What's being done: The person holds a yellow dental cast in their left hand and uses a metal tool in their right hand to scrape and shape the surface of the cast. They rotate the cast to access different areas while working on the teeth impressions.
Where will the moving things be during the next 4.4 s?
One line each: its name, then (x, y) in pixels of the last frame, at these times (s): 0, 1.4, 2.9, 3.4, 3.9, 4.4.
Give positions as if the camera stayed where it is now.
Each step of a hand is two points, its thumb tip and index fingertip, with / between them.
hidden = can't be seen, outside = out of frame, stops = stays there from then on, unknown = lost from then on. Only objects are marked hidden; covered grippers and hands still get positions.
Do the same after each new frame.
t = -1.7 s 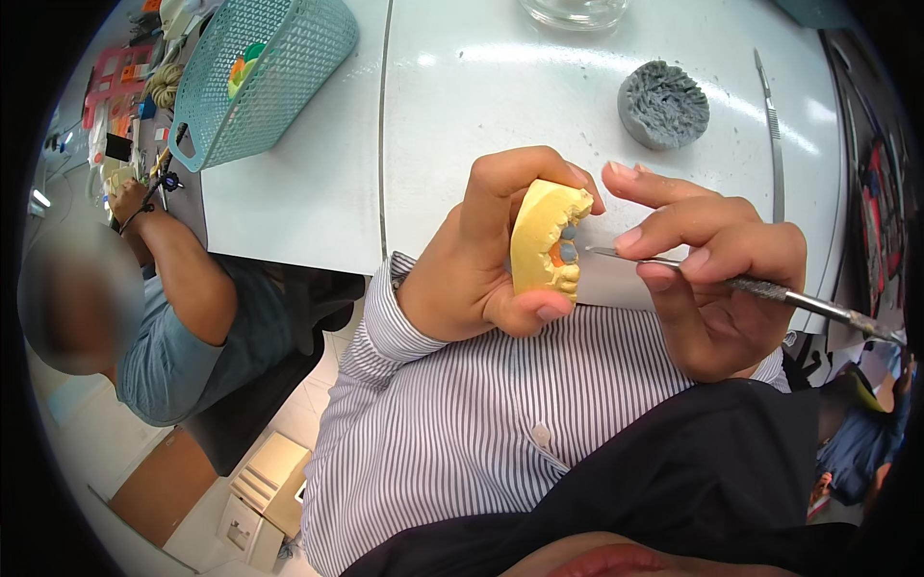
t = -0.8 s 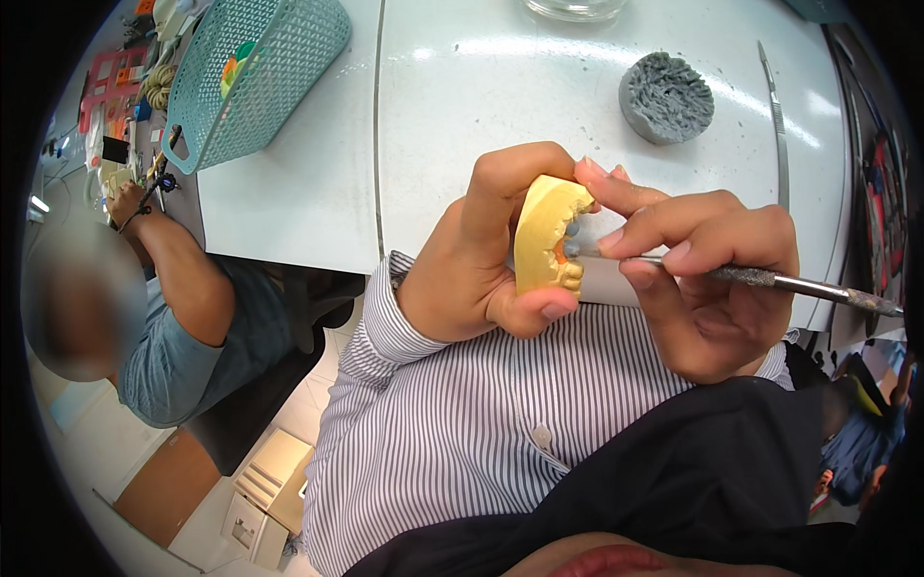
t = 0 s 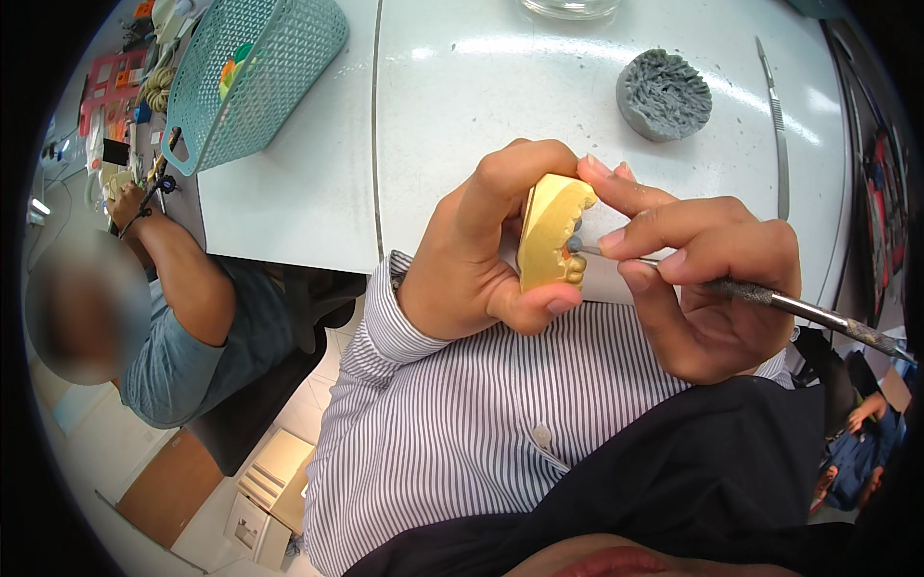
yellow dental cast: (550, 232) (565, 212) (565, 204) (560, 213) stops
double-ended metal wax carver: (746, 291) (737, 290) (731, 278) (729, 279) (742, 267) (734, 273)
left hand: (580, 344)/(564, 159) (595, 333)/(586, 154) (594, 316)/(575, 147) (594, 326)/(574, 155) (568, 325)/(561, 138) (579, 302)/(566, 140)
right hand: (635, 262)/(679, 256) (638, 249)/(672, 236) (639, 252)/(666, 241) (635, 260)/(663, 244) (646, 260)/(681, 238) (633, 260)/(662, 246)

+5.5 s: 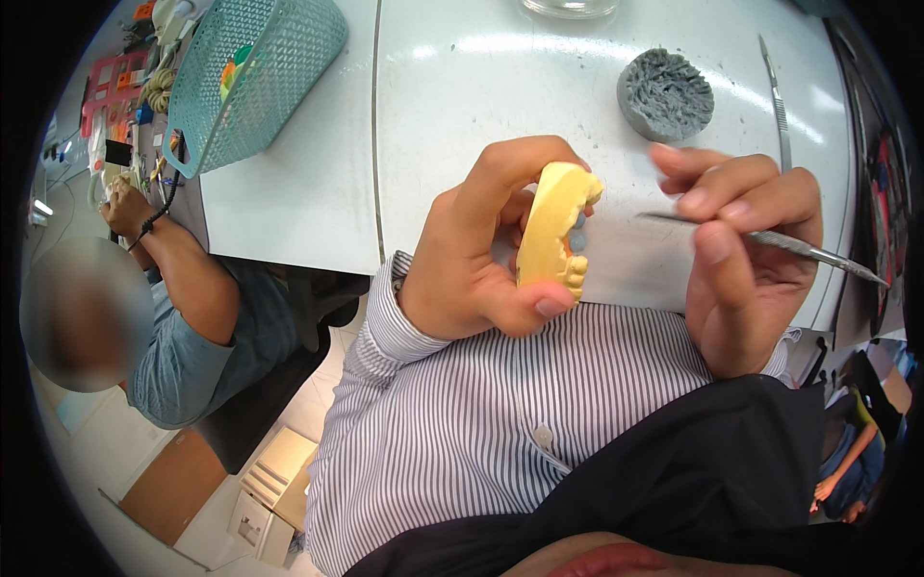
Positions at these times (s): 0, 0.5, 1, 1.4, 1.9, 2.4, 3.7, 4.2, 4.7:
yellow dental cast: (554, 231) (549, 224) (545, 222) (547, 209) (546, 200) (546, 197) (546, 191) stops
double-ended metal wax carver: (768, 238) (818, 209) (807, 207) (760, 221) (724, 293) (707, 332) (709, 338) (722, 325) (718, 327)
left hand: (572, 342)/(561, 161) (586, 305)/(534, 157) (586, 312)/(526, 161) (596, 285)/(519, 150) (593, 257)/(515, 136) (596, 250)/(529, 151) (593, 238)/(542, 149) (599, 238)/(546, 150) (599, 239)/(536, 135)
right hand: (705, 234)/(734, 218) (792, 196)/(787, 176) (775, 184)/(781, 173) (702, 217)/(719, 187) (635, 258)/(658, 245) (622, 263)/(631, 254) (625, 260)/(625, 253) (629, 257)/(636, 249) (625, 259)/(637, 252)

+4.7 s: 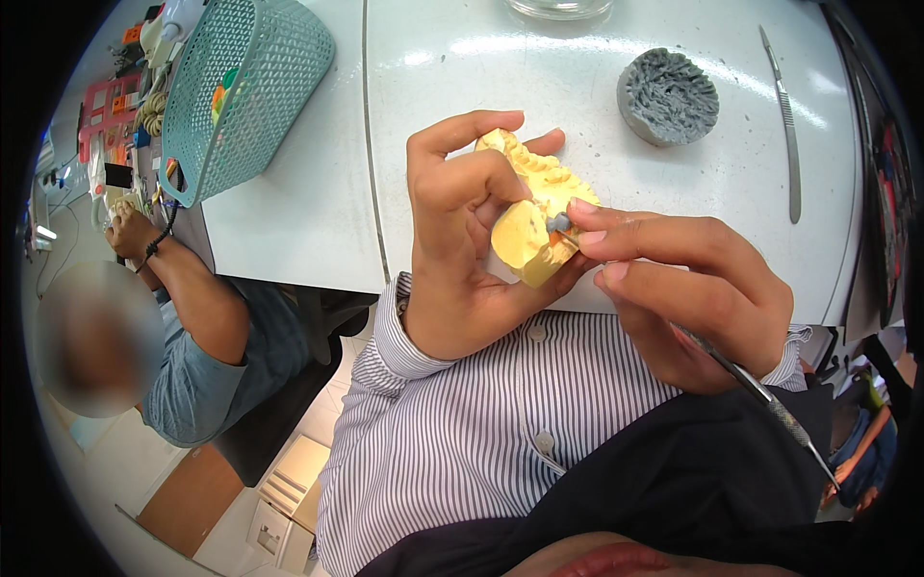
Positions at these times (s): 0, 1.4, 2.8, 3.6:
double-ended metal wax carver: (710, 351) (712, 339) (712, 350) (743, 295)
left hand: (594, 258)/(523, 161) (595, 292)/(503, 162) (599, 278)/(504, 174) (594, 278)/(508, 153)
right hand: (619, 281)/(627, 280) (615, 302)/(645, 276) (617, 295)/(646, 285) (655, 272)/(688, 242)

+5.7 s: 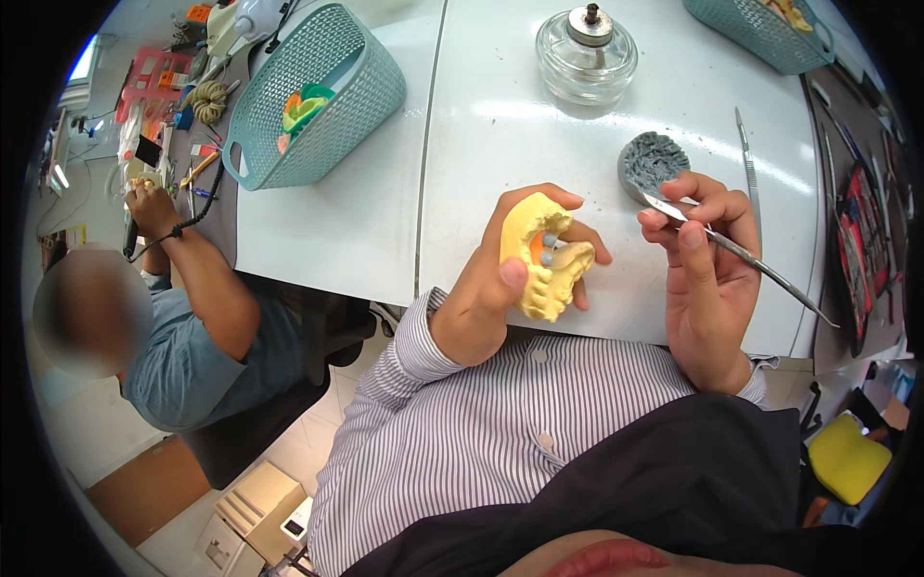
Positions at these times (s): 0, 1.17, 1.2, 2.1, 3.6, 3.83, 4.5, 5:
yellow dental cast: (543, 255) (557, 287) (558, 286) (554, 280) (549, 276) (545, 275) (551, 283) (544, 278)
double-ended metal wax carver: (738, 251) (694, 317) (694, 316) (697, 325) (694, 313) (717, 297) (711, 296) (705, 298)
left hand: (517, 247)/(571, 202) (543, 284)/(585, 240) (542, 284)/(585, 240) (549, 296)/(573, 224) (536, 282)/(567, 216) (513, 223)/(596, 238) (545, 228)/(600, 245) (520, 226)/(598, 238)
right hand: (689, 230)/(693, 213) (619, 301)/(635, 291) (618, 301)/(634, 290) (622, 307)/(634, 295) (626, 295)/(640, 279) (660, 269)/(677, 257) (667, 270)/(672, 254) (662, 272)/(665, 252)

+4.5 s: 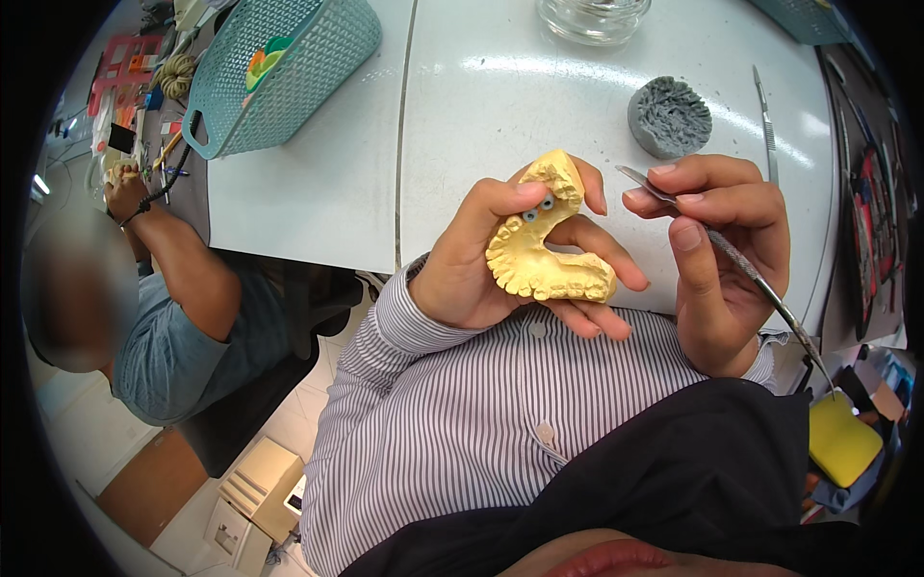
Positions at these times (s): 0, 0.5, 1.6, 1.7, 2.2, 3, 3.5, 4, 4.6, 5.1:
yellow dental cast: (541, 237) (534, 230) (528, 216) (526, 202) (525, 207) (499, 215) (534, 222) (523, 216) (551, 221) (541, 205)
double-ended metal wax carver: (739, 260) (732, 261) (744, 259) (746, 257) (729, 239) (658, 268) (705, 279) (706, 259) (733, 267) (747, 238)
left hand: (533, 170)/(601, 193) (503, 168)/(598, 184) (515, 171)/(558, 151) (543, 191)/(549, 142) (550, 226)/(536, 165) (537, 241)/(532, 175) (575, 252)/(570, 183) (563, 242)/(556, 173) (584, 241)/(581, 176) (579, 243)/(561, 146)
right hand: (686, 224)/(693, 203) (679, 227)/(685, 201) (695, 225)/(701, 196) (703, 223)/(706, 194) (679, 216)/(692, 188) (573, 258)/(588, 236) (619, 265)/(637, 243) (617, 245)/(632, 227) (644, 257)/(662, 237) (688, 217)/(702, 206)

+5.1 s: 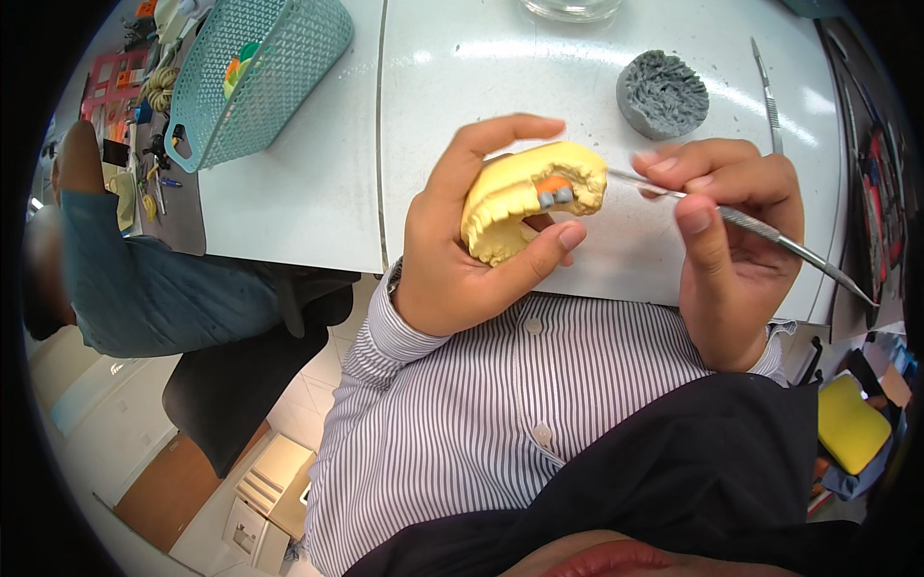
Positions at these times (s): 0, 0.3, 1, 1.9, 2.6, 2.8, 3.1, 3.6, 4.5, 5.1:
yellow dental cast: (525, 195) (510, 188) (495, 187) (450, 161) (452, 168) (457, 168) (456, 184) (462, 171) (475, 170) (535, 213)
double-ended metal wax carver: (751, 225) (771, 198) (760, 182) (822, 149) hidden hidden hidden hidden hidden (820, 52)
left hand: (568, 233)/(544, 130) (567, 280)/(544, 110) (552, 269)/(527, 113) (383, 190)/(462, 116) (367, 153)/(449, 122) (353, 163)/(467, 113) (434, 212)/(450, 108) (551, 243)/(459, 109) (545, 247)/(463, 91) (572, 292)/(559, 132)
right hand: (685, 203)/(700, 190) (742, 174)/(731, 164) (741, 146)/(710, 145) (812, 147)/(808, 126) unknown

